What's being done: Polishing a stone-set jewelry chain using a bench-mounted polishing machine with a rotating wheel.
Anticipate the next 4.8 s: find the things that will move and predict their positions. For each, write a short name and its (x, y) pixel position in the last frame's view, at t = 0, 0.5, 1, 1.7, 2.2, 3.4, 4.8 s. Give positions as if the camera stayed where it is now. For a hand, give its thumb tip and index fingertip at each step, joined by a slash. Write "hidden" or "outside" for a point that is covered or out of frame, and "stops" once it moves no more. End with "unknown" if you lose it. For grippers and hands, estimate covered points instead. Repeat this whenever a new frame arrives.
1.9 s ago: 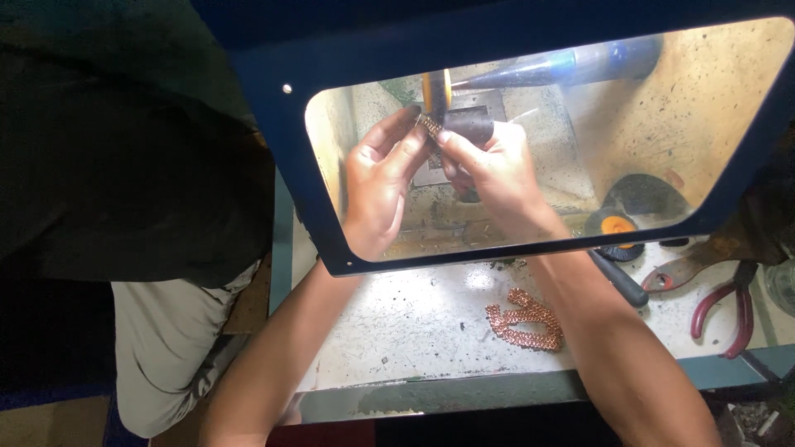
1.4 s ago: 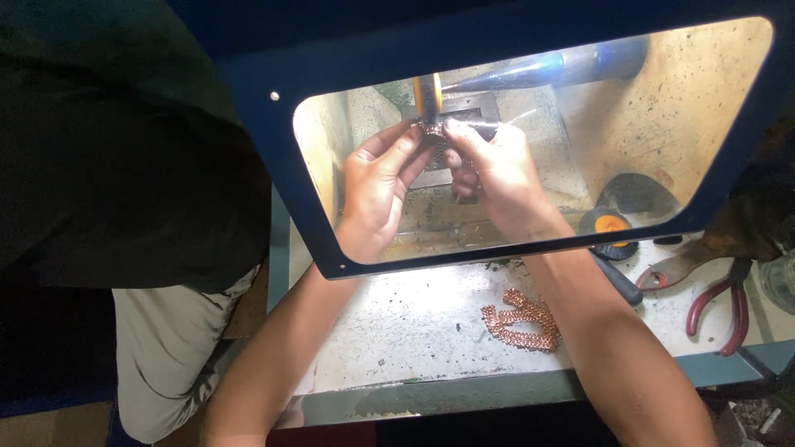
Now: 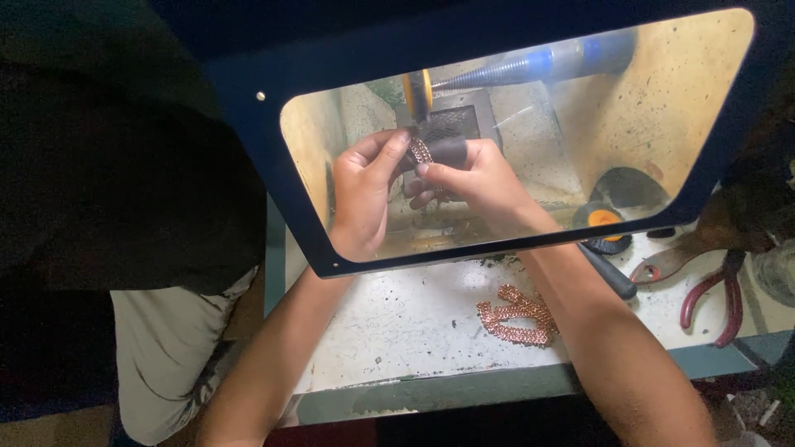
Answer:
short rose-gold stone-set chain: (421, 153) (425, 129) (419, 133) (422, 131) (434, 136) (417, 174) (422, 130)
green polishing compound lump: (451, 194) (451, 194) (451, 194) (451, 194) (451, 194) (429, 132) (438, 193)
left hand: (411, 131)/(414, 128) (411, 123)/(418, 111) (403, 126)/(408, 110) (406, 135)/(398, 123) (430, 161)/(437, 154) (412, 162)/(413, 152) (415, 128)/(424, 119)
right hand: (402, 173)/(400, 167) (413, 135)/(407, 153) (399, 141)/(390, 146) (420, 138)/(411, 146) (430, 148)/(418, 156) (410, 144)/(442, 94) (413, 134)/(409, 153)

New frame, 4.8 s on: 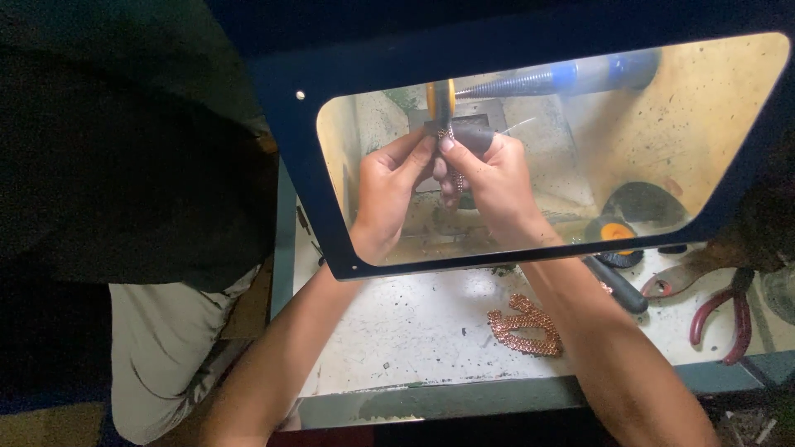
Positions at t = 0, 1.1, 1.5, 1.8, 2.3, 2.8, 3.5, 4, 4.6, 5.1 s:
left hand: (441, 134)/(448, 125) (443, 132)/(445, 119) (440, 132)/(442, 119) (434, 133)/(439, 123) (426, 131)/(431, 121) (430, 132)/(434, 123) (423, 132)/(428, 123) (423, 130)/(426, 122) (417, 132)/(421, 125) (425, 131)/(426, 122)
right hand: (436, 140)/(430, 159) (441, 129)/(436, 169) (440, 142)/(434, 169) (439, 134)/(431, 168) (434, 132)/(429, 166) (419, 140)/(413, 167) (425, 139)/(427, 170) (429, 132)/(428, 167) (426, 141)/(423, 168) (433, 131)/(445, 172)

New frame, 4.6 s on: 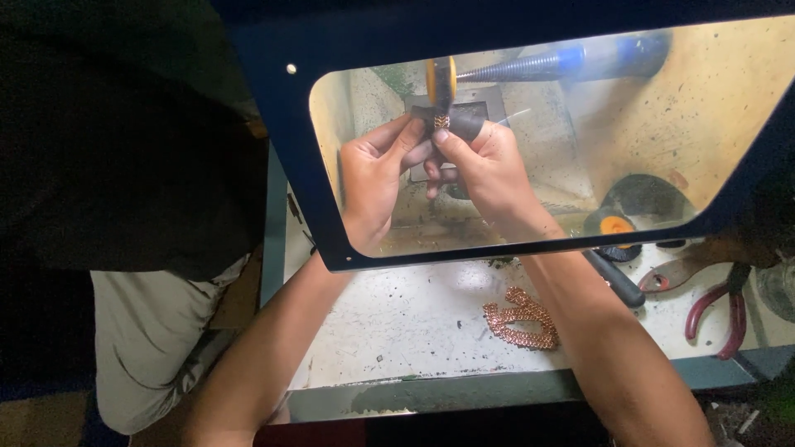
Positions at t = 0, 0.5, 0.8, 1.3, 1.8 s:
short rose-gold stone-set chain: (442, 123) (438, 120) (431, 121) (435, 277) (358, 327)
left hand: (417, 117)/(421, 110) (426, 116)/(426, 107) (411, 119)/(420, 115) (430, 249)/(414, 218) (338, 348)/(325, 308)
right hand: (427, 126)/(423, 155) (434, 116)/(446, 161) (431, 124)/(433, 162) (452, 316)/(475, 348) (555, 361)/(554, 310)

